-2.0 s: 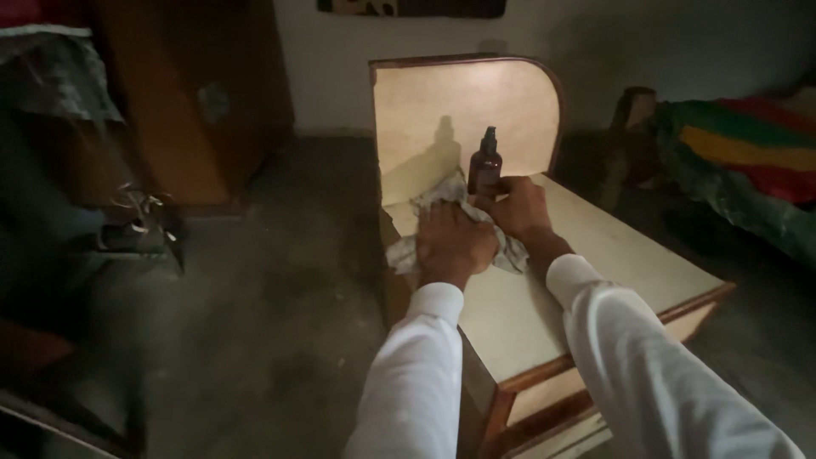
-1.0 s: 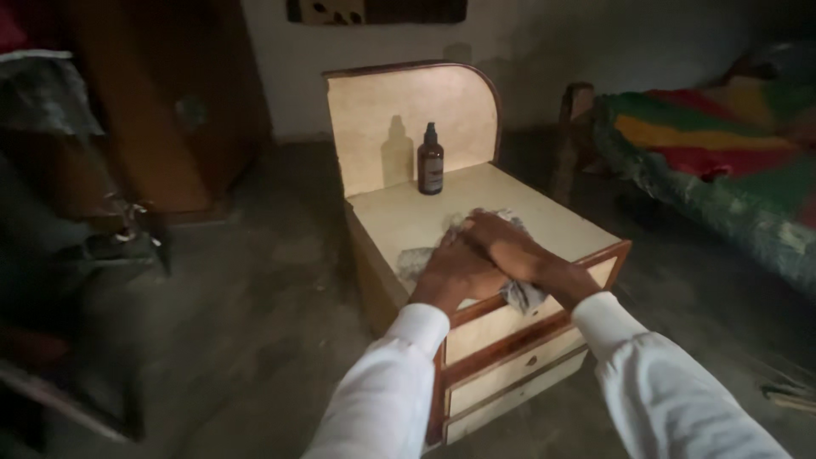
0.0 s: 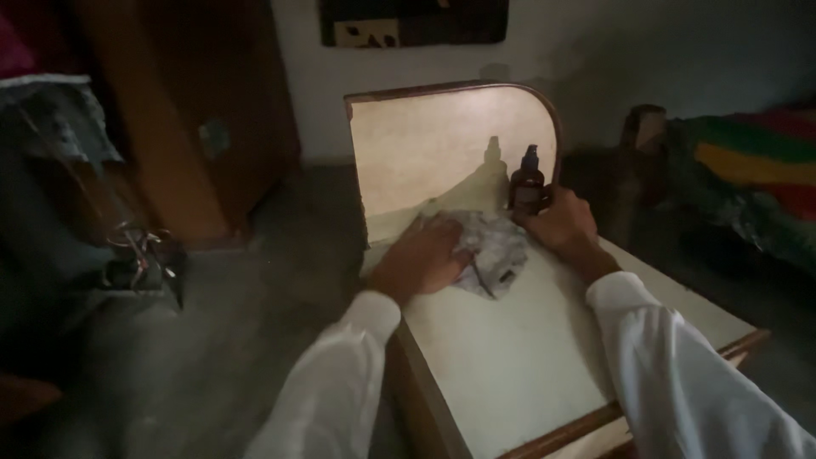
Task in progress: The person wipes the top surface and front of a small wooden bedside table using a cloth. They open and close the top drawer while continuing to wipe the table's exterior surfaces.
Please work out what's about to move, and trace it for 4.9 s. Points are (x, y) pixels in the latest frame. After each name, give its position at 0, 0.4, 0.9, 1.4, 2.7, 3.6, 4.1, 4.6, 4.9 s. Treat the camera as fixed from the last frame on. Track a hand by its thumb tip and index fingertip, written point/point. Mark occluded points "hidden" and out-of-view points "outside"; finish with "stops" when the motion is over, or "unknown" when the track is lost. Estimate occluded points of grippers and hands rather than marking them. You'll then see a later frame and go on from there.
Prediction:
grey-white wiping cloth: (479, 249) (479, 219) (528, 190) (501, 157) (461, 194) (528, 332) (613, 377) (643, 326) (617, 377)
dark brown spray bottle: (528, 186) (551, 187) (576, 187) (567, 193) (526, 197) (530, 205) stops
left hand: (476, 249)/(462, 223) (465, 217)/(475, 179) (523, 201)/(550, 178) (452, 111)/(484, 92) (432, 209)/(467, 161) (513, 356)/(512, 336) (611, 414)/(606, 377) (631, 354)/(626, 316) (595, 405)/(601, 357)
right hand: (512, 216)/(540, 200) (531, 209)/(559, 188) (547, 200)/(588, 184) (544, 201)/(576, 186) (508, 222)/(539, 206) (489, 324)/(483, 301) (591, 360)/(570, 328) (617, 324)/(594, 288) (600, 378)/(578, 336)

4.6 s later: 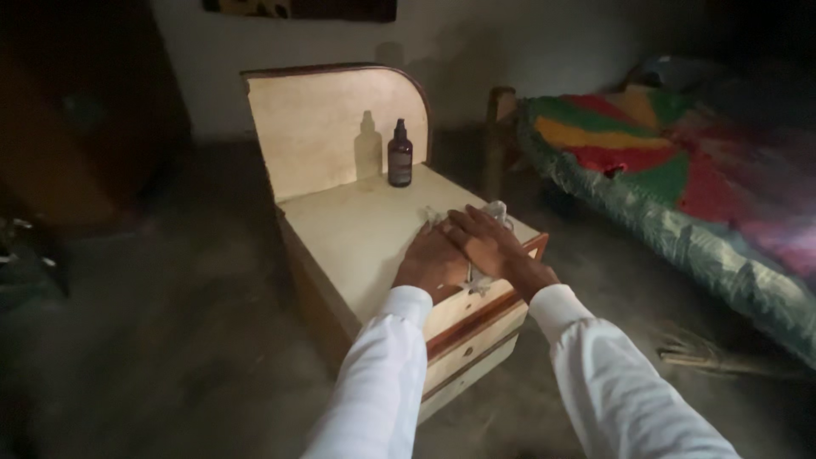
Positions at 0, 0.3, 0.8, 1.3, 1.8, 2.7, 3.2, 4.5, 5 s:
grey-white wiping cloth: (472, 245) (449, 276) (410, 292) (496, 258) (461, 278) (346, 238) (333, 237) (408, 262) (390, 269)
left hand: (461, 262)/(460, 238) (435, 296)/(441, 266) (403, 323)/(410, 279) (492, 271)/(491, 240) (452, 304)/(455, 273) (327, 259)/(322, 238) (324, 248)/(325, 228) (407, 285)/(412, 278) (381, 297)/(385, 277)
right hand: (457, 246)/(443, 223) (438, 277)/(424, 251) (398, 303)/(391, 281) (496, 245)/(484, 228) (453, 278)/(440, 255) (320, 233)/(312, 222) (304, 228)/(309, 211) (396, 260)/(385, 243) (371, 267)/(366, 243)

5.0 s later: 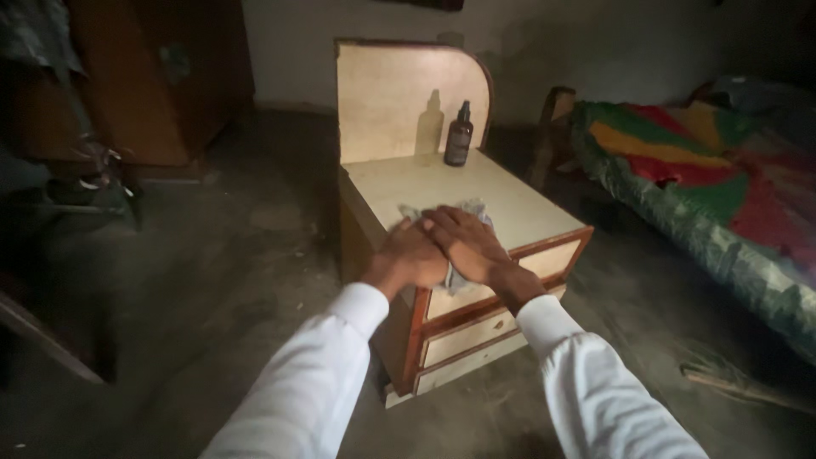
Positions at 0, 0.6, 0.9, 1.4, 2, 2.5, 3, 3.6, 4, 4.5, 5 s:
grey-white wiping cloth: (449, 240) (458, 249) (458, 245) (465, 307) (567, 310) (566, 314) (557, 314) (594, 295) (550, 316) (588, 299) (544, 319)
cream wooden top drawer: (497, 283) (506, 285) (507, 283) (537, 308) (535, 298) (537, 309) (530, 308) (528, 306) (534, 298) (531, 301) (532, 293)
left hand: (438, 264)/(441, 247) (450, 248)/(458, 217) (448, 246)/(457, 216) (467, 334)/(471, 306) (563, 325)/(561, 276) (560, 325)/(550, 312) (566, 329)/(564, 285) (592, 307)/(575, 281) (542, 338)/(529, 295) (582, 306)/(564, 275) (533, 320)/(526, 290)
right hand: (433, 234)/(430, 212) (488, 312)/(510, 270) (492, 308)/(512, 266) (512, 343)/(529, 304) (526, 356)/(535, 326) (525, 355)/(531, 329) (527, 359)/(532, 331) (525, 360)/(539, 330) (530, 349)/(539, 310) (528, 354)/(541, 319) (512, 351)/(538, 301)

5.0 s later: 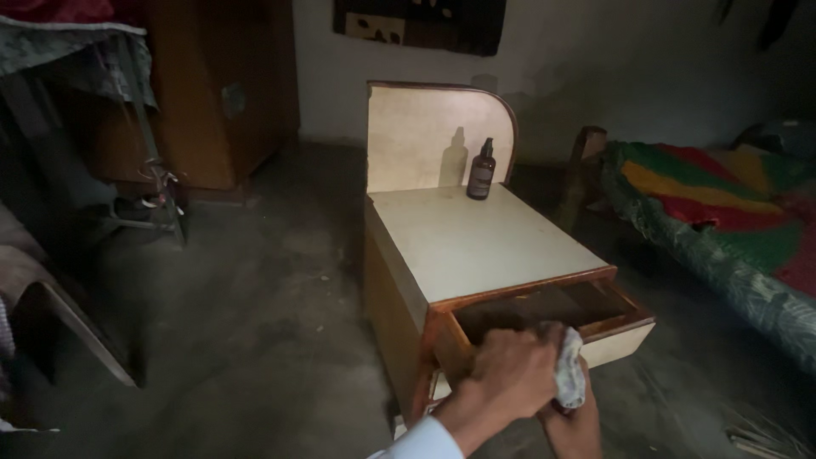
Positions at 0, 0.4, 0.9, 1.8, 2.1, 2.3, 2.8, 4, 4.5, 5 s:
grey-white wiping cloth: (566, 367) (496, 378) (444, 307) (419, 357) (408, 417) (403, 438) (444, 288) (428, 207) (427, 213) (460, 255)
cream wooden top drawer: (555, 338) (566, 350) (560, 353) (559, 359) (550, 346) (528, 328) (530, 321) stops
left hand: (554, 367)/(547, 334) (488, 389)/(510, 359) (434, 314)/(433, 285) (416, 354)/(406, 346) (405, 407)/(400, 394) (400, 409)/(393, 393) (464, 307)/(453, 261) (451, 222)/(440, 203) (462, 234)/(444, 207) (484, 284)/(481, 244)
right hand: (532, 398)/(561, 346) (538, 394)/(572, 357) (538, 397)/(567, 357) (548, 392)/(572, 355) (531, 361)/(559, 341) (505, 338)/(535, 317) (506, 336)/(535, 311) (466, 207)/(475, 189) (492, 215)/(500, 209) (504, 215)/(491, 217)

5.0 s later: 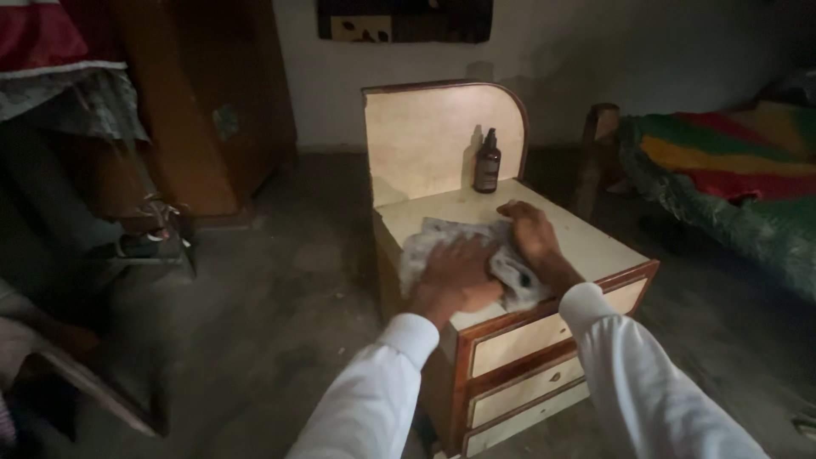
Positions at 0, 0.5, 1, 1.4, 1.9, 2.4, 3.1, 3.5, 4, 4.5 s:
grey-white wiping cloth: (472, 258) (419, 210) (491, 297) (441, 219) (472, 272) (423, 212) (465, 276) (437, 228) (496, 257) (425, 201)
left hand: (500, 289)/(493, 244) (457, 224)/(437, 193) (530, 367)/(524, 295) (480, 229)/(443, 208) (519, 302)/(485, 256) (461, 222)/(433, 198) (521, 305)/(479, 255) (479, 232)/(452, 202) (475, 270)/(502, 237) (456, 213)/(435, 202)
right hand: (515, 209)/(502, 211) (554, 195)/(530, 213) (570, 203)/(552, 211) (553, 202)/(538, 214) (538, 211)/(539, 221) (523, 210)/(525, 222) (524, 214)/(526, 222) (523, 212)/(525, 222) (542, 206)/(541, 220) (529, 204)/(529, 214)

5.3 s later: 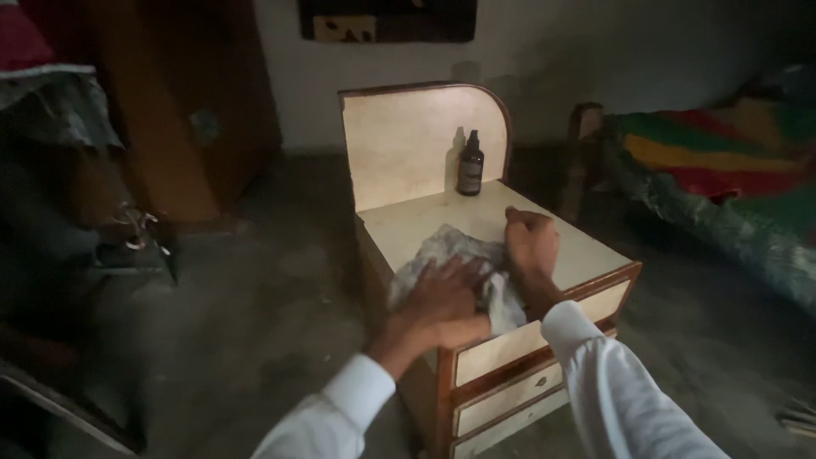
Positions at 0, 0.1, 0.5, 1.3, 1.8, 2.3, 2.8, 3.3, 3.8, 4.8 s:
grey-white wiping cloth: (456, 274) (451, 255) (426, 214) (441, 248) (412, 222) (443, 272) (408, 218) (449, 276) (420, 234) (456, 286)
left hand: (490, 325)/(487, 275) (481, 302)/(476, 257) (462, 228)/(447, 205) (481, 272)/(466, 229) (455, 235)/(435, 206) (474, 314)/(457, 263) (448, 231)/(429, 202) (493, 317)/(477, 272) (458, 256)/(444, 219) (483, 333)/(471, 282)
right hand: (513, 207)/(515, 214) (514, 208)/(513, 223) (513, 206)/(514, 225) (505, 213)/(511, 221) (496, 214)/(501, 223) (495, 217)/(499, 234) (493, 214)/(500, 223) (494, 214)/(499, 224) (495, 215)/(501, 226) (489, 220)/(497, 230)

